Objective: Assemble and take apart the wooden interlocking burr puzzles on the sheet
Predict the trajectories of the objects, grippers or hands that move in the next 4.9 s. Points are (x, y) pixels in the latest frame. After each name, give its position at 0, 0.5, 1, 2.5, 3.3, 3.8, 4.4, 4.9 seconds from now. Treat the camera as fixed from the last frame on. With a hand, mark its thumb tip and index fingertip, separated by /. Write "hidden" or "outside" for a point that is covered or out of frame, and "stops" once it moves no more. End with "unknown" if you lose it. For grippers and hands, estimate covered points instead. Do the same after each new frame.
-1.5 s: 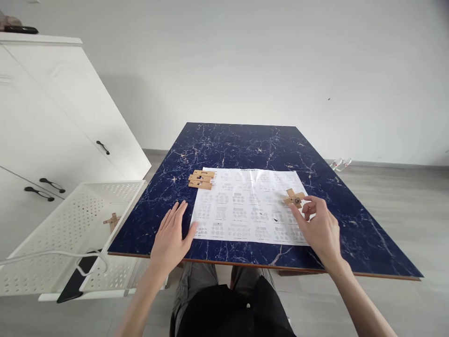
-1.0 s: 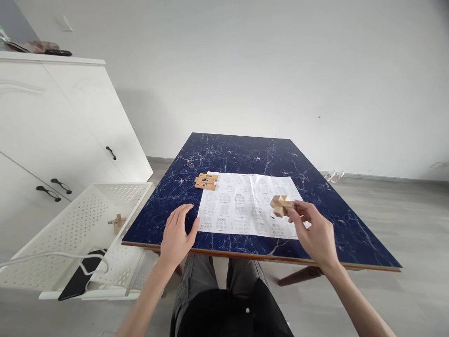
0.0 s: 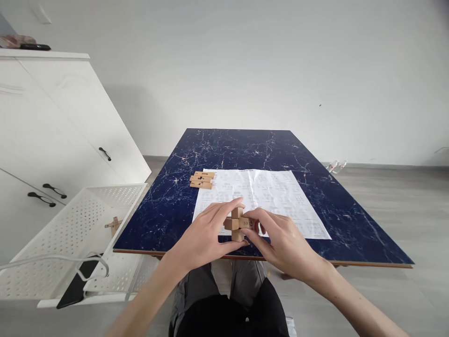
small pale wooden burr puzzle: (238, 224) (241, 235) (249, 236) (234, 193) (234, 183) (231, 180) (231, 175) (236, 175)
left hand: (244, 239)/(246, 200) (252, 258)/(250, 209) (251, 260)/(264, 216) (234, 197)/(249, 187) (231, 175)/(240, 179) (231, 174)/(236, 183) (232, 175)/(236, 176) (234, 178)/(235, 190)
right hand: (245, 227)/(244, 223) (251, 241)/(248, 240) (253, 231)/(251, 231) (235, 191)/(233, 193) (239, 187)/(238, 183) (249, 175)/(247, 175) (243, 181)/(242, 179) (242, 182)/(242, 185)

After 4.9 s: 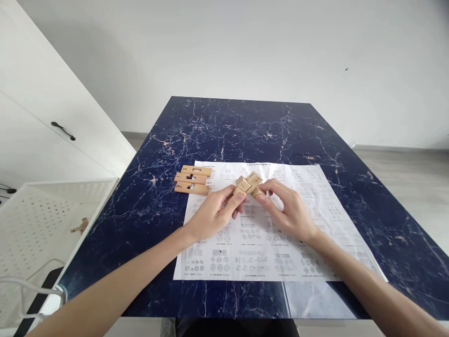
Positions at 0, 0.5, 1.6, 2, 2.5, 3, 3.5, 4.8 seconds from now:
small pale wooden burr puzzle: (249, 185) (254, 192) (244, 189) (242, 192) (242, 193) (248, 201) (191, 215) (179, 225)
left hand: (247, 192)/(246, 208) (250, 198)/(244, 228) (238, 203)/(220, 217) (247, 213)/(227, 211) (254, 214)/(247, 175) (256, 210)/(249, 188) (202, 207)/(182, 193) (167, 252)/(165, 252)
right hand: (258, 196)/(256, 199) (257, 197)/(257, 202) (260, 186)/(262, 189) (257, 192)/(254, 198) (259, 186)/(256, 196) (262, 183)/(259, 194) (263, 188)/(260, 199) (313, 263)/(301, 268)

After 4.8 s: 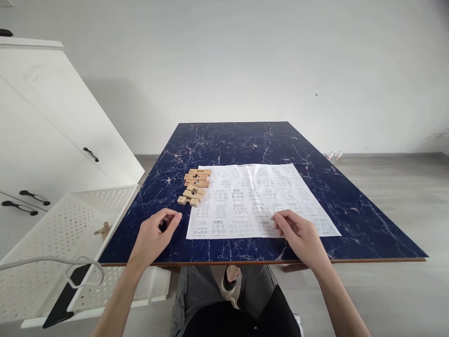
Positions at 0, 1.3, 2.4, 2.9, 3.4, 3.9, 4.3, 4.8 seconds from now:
notched wooden slat marked 1: (196, 178) (196, 178) (196, 178) (204, 176) (204, 175) (211, 178) (239, 189) (241, 193)
slotted wooden slat marked 2: (200, 172) (200, 172) (200, 172) (200, 172) (201, 169) (210, 171) (231, 173) (233, 175)
notched wooden slat marked 3: (196, 183) (196, 183) (196, 183) (207, 183) (207, 182) (215, 184) (240, 199) (242, 197)
left hand: (183, 215)/(180, 221) (184, 217)/(180, 221) (206, 189)/(195, 175) (224, 188)/(207, 177) (228, 184)/(209, 171) (235, 189)/(210, 172) (259, 209)/(238, 183) (255, 194)/(247, 176)
right hand: (276, 215)/(274, 225) (279, 218)/(296, 236) (278, 217)/(295, 236) (278, 215)/(295, 234) stops

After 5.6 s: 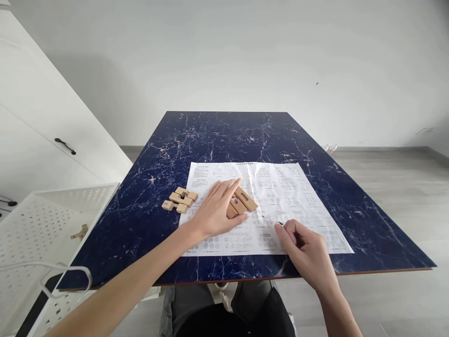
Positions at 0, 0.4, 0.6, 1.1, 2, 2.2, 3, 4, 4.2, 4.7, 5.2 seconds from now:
slotted wooden slat marked 2: (246, 198) (251, 207) (251, 207) (252, 207) (250, 210) (251, 210) (240, 216) (240, 214) (239, 214) (231, 217) (225, 227)
notched wooden slat marked 3: (231, 212) (235, 217) (235, 217) (231, 212) (211, 224) (207, 221) (216, 223) (225, 229) (224, 229) (221, 231) (226, 229)
left hand: (252, 216)/(243, 179) (261, 225)/(253, 192) (260, 231)/(249, 189) (252, 230)/(238, 192) (223, 237)/(214, 201) (217, 231)/(213, 201) (218, 229)/(223, 216) (220, 236)/(227, 240) (219, 235)/(227, 241) (218, 234)/(223, 244) (215, 234)/(218, 248)
right hand: (277, 225)/(296, 246) (277, 227)/(298, 247) (276, 226)/(296, 247) (275, 226)/(295, 247) (250, 215)/(260, 227) (251, 217)/(261, 231) (242, 228)/(241, 234) (245, 232)/(239, 220) (246, 233)/(239, 215) (244, 238)/(235, 212) (235, 248)/(223, 229)

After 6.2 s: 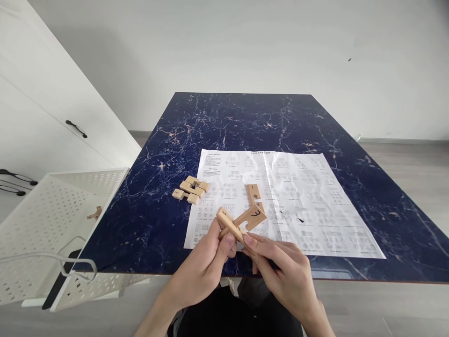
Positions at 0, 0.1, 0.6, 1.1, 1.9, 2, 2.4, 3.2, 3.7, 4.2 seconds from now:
notched wooden slat marked 1: (254, 197) (254, 197) (254, 197) (251, 207) (242, 224) (243, 224) (241, 228) (234, 238) (239, 241) (242, 248)
slotted wooden slat marked 2: (234, 228) (234, 229) (221, 224) (217, 227) (212, 225) (211, 224) (210, 225) (223, 236) (228, 239) (232, 243)
notched wooden slat marked 3: (245, 222) (246, 222) (227, 214) (224, 215) (217, 216) (214, 215) (202, 215) (211, 230) (220, 234) (222, 238)
left hand: (234, 233)/(239, 238) (233, 232)/(239, 237) (221, 226)/(221, 235) (220, 228)/(217, 237) (218, 229)/(221, 222) (218, 228)/(220, 225) (225, 226)/(230, 234) (239, 242)/(248, 257) (245, 247)/(233, 270) (247, 245)/(245, 266)
right hand: (250, 248)/(239, 239) (250, 247)/(238, 239) (266, 230)/(262, 222) (256, 213)/(262, 220) (251, 243)/(242, 267) (249, 245)/(240, 266) (246, 252)/(244, 285) (243, 256)/(250, 303) (249, 264)/(256, 303) (252, 269)/(259, 313)

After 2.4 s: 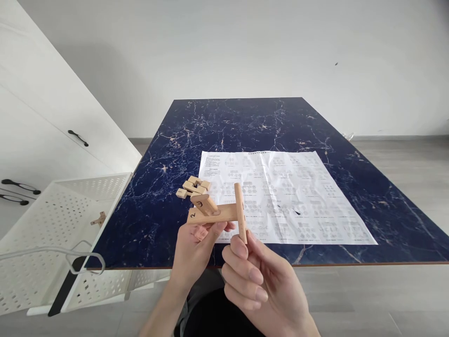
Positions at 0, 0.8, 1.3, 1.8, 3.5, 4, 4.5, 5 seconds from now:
notched wooden slat marked 1: (241, 213) (233, 224) (238, 226) (240, 229) (236, 260) (280, 211) (307, 181) (325, 160)
slotted wooden slat marked 2: (213, 214) (224, 225) (229, 227) (232, 228) (246, 269) (287, 213) (311, 180) (327, 158)
notched wooden slat marked 3: (206, 206) (213, 221) (221, 223) (223, 224) (239, 295) (285, 223) (311, 184) (326, 159)
left hand: (227, 216)/(232, 225) (240, 230)/(249, 245) (245, 234)/(236, 256) (247, 232)/(246, 252) unknown
right hand: (246, 234)/(245, 259) (243, 238)/(251, 278) (249, 243)/(258, 280) (251, 248)/(260, 287) (257, 282)/outside unknown

